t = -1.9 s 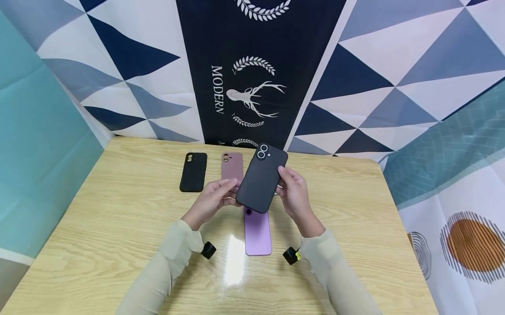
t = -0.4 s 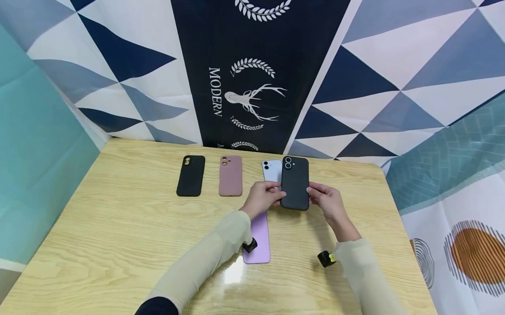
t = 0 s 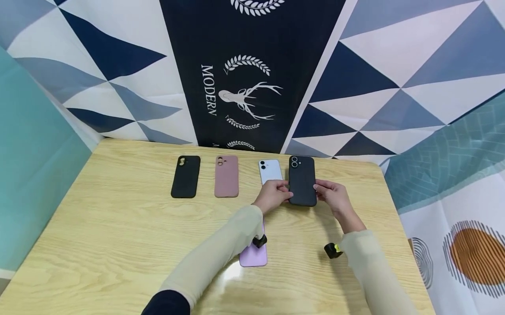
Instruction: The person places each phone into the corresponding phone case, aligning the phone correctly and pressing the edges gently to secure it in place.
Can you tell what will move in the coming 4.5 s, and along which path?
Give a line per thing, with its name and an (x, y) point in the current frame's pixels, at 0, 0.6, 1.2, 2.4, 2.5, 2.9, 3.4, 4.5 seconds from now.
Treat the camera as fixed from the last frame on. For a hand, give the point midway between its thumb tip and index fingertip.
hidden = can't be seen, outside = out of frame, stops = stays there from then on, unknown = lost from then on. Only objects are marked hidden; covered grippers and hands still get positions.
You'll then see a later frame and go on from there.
left hand: (299, 189) (303, 189) (305, 189) (304, 191) (298, 190) (260, 180) (212, 168) (185, 170)
right hand: (323, 183) (323, 179) (321, 180) (324, 184) (323, 182) (311, 180) (307, 185) (283, 207)

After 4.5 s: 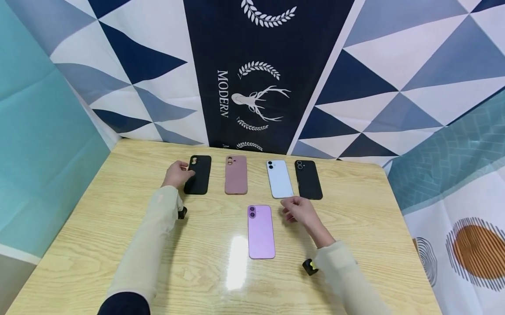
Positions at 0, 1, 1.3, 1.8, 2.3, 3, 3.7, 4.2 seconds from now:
purple phone: (261, 231) (262, 231) (262, 232) (261, 235) (262, 233) (261, 227) (262, 209) (263, 203)
black phone case: (198, 175) (199, 175) (198, 175) (198, 173) (197, 173) (198, 168) (225, 172) (242, 183)
left hand: (198, 168) (200, 177) (200, 177) (200, 175) (196, 173) (197, 170) (221, 174) (236, 185)
right hand: (290, 203) (275, 213) (273, 215) (272, 220) (277, 214) (279, 206) (282, 187) (282, 180)

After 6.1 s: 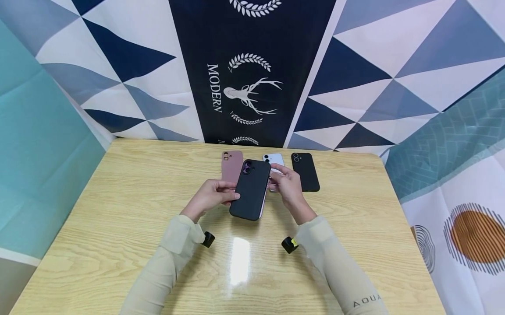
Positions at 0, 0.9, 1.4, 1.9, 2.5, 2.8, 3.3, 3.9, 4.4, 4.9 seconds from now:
purple phone: (252, 191) (249, 190) (250, 191) (251, 195) (251, 193) (248, 187) (251, 187) (254, 193) (254, 200) (253, 203)
black phone case: (250, 190) (248, 190) (250, 191) (251, 195) (251, 193) (248, 187) (251, 187) (254, 193) (254, 200) (253, 203)
right hand: (278, 168) (276, 166) (275, 167) (271, 167) (268, 168) (261, 183) (262, 186) (265, 191) (266, 197) (265, 200)

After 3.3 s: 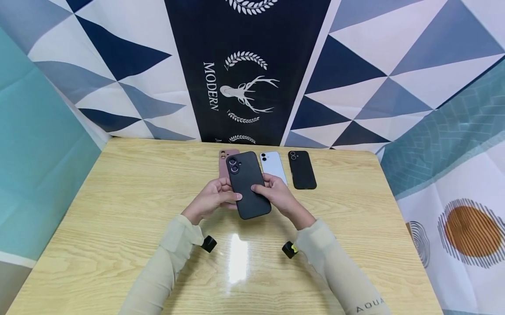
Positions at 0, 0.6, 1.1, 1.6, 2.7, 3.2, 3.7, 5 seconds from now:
purple phone: (249, 186) (251, 192) (251, 198) (250, 201) (241, 182) (240, 185) (243, 202) (246, 187)
black phone case: (249, 186) (251, 192) (251, 198) (250, 201) (241, 182) (240, 185) (243, 202) (246, 187)
left hand: (250, 192) (237, 184) (237, 192) (239, 191) (228, 180) (226, 180) (231, 187) (241, 193)
right hand: (260, 184) (262, 190) (263, 195) (263, 198) (268, 198) (269, 183) (259, 192) (259, 184)

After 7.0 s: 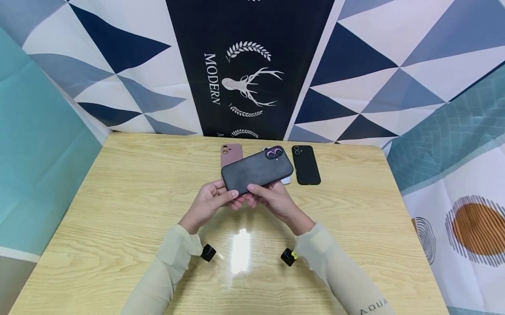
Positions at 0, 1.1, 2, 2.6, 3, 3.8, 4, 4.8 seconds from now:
purple phone: (257, 171) (255, 167) (255, 169) (256, 168) (255, 169) (251, 171) (247, 168) (245, 166)
black phone case: (257, 171) (255, 167) (255, 169) (256, 168) (255, 169) (251, 171) (247, 168) (245, 166)
left hand: (248, 191) (248, 189) (249, 193) (250, 190) (247, 189) (242, 184) stops
right hand: (257, 187) (263, 188) (264, 188) (257, 193) (252, 188) (264, 174) (274, 169) (277, 160)

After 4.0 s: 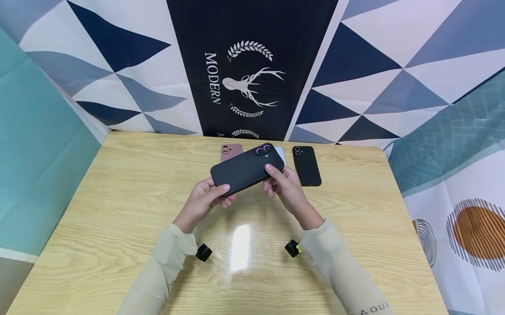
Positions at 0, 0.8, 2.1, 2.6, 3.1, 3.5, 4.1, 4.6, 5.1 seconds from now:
purple phone: (248, 170) (245, 167) (249, 177) (255, 183) (259, 194) (259, 195) (257, 190) (261, 182) (264, 181)
black phone case: (248, 170) (245, 167) (249, 177) (255, 183) (259, 194) (259, 195) (257, 190) (261, 182) (264, 181)
left hand: (238, 185) (241, 184) (253, 197) (256, 206) (254, 203) (255, 203) (254, 199) (259, 192) (261, 190)
right hand: (275, 171) (278, 161) (284, 163) (287, 166) (284, 171) (282, 172) (276, 178) (282, 174) (285, 175)

